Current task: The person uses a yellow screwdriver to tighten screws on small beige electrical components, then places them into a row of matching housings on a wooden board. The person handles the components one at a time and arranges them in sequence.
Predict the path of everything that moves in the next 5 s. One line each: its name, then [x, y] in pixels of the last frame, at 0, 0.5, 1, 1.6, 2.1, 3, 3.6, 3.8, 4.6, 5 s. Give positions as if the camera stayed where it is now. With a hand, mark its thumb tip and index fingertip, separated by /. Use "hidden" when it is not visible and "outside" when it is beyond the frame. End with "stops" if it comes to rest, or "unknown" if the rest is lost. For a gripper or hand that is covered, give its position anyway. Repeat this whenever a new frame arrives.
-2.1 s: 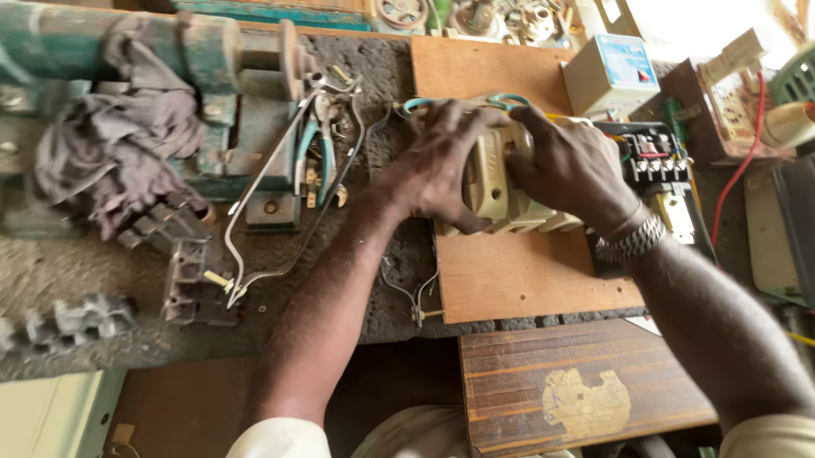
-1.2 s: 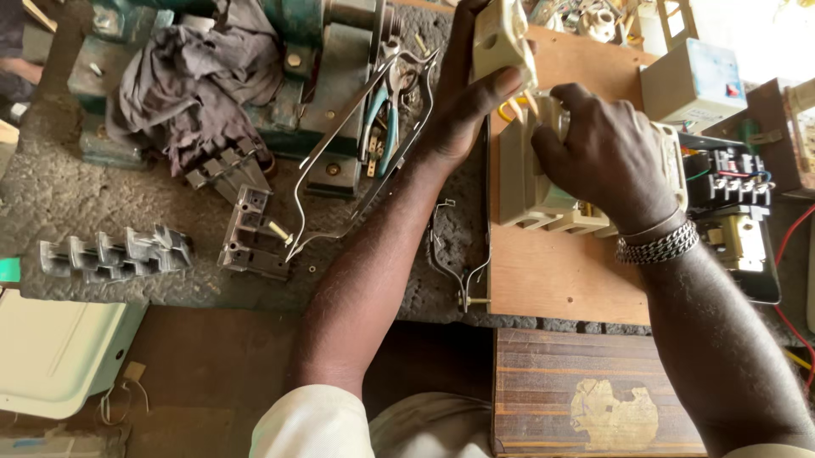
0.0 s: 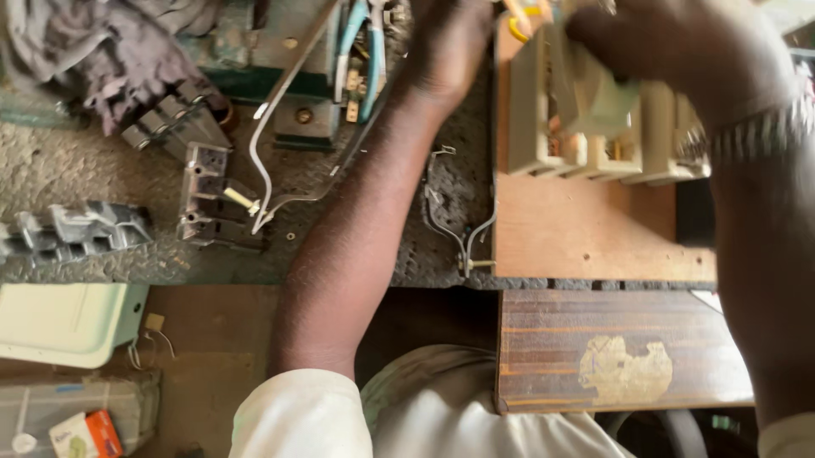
beige ceramic fuse carrier: [584, 77] [587, 69] [598, 62] [676, 49] [673, 52] [633, 80] [603, 90] [604, 86] [565, 102] [590, 89]

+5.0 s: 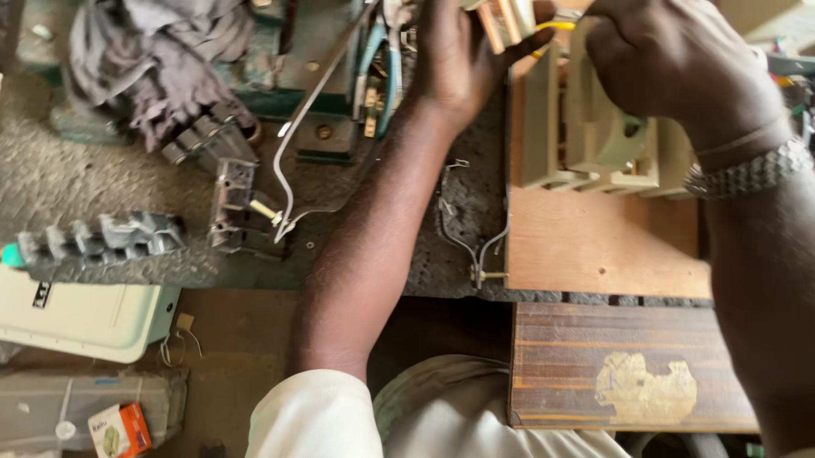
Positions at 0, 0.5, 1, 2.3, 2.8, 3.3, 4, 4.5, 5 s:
beige ceramic fuse carrier: [504, 15] [507, 20] [510, 24] outside outside outside stops
beige ceramic fuse carrier: [604, 104] [609, 95] [590, 102] [598, 108] [601, 106] [633, 103] [699, 108] [675, 104] [676, 104]
right hand: [612, 18]/[607, 46] [606, 1]/[616, 32] [589, 28]/[608, 52] [581, 18]/[579, 40] [601, 29]/[592, 46] [600, 72]/[588, 3] [686, 75]/[687, 26] [657, 63]/[647, 25] [661, 60]/[650, 30]

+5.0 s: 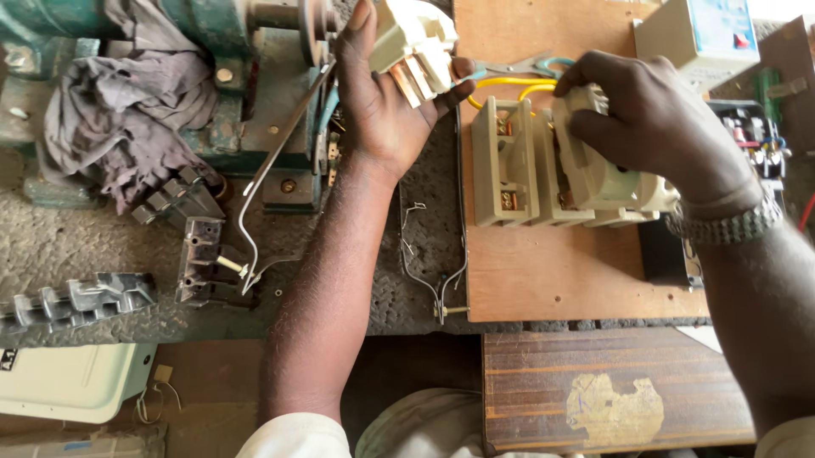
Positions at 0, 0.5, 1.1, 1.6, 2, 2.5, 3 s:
beige ceramic fuse carrier: [414, 45] [415, 49] [430, 49] [439, 46] [431, 48] [538, 119] [557, 141]
beige ceramic fuse carrier: [593, 150] [587, 149] [581, 167] [598, 182] stops
left hand: [358, 22]/[432, 15] [358, 29]/[424, 19] [386, 33]/[435, 6] [411, 43]/outside [382, 33]/outside [553, 222]/[545, 30] [394, 26]/outside
right hand: [580, 111]/[568, 86] [579, 117]/[575, 83] [574, 108]/[562, 76] [630, 6]/outside [539, 53]/[544, 11] [525, 99]/outside [543, 100]/[545, 62]

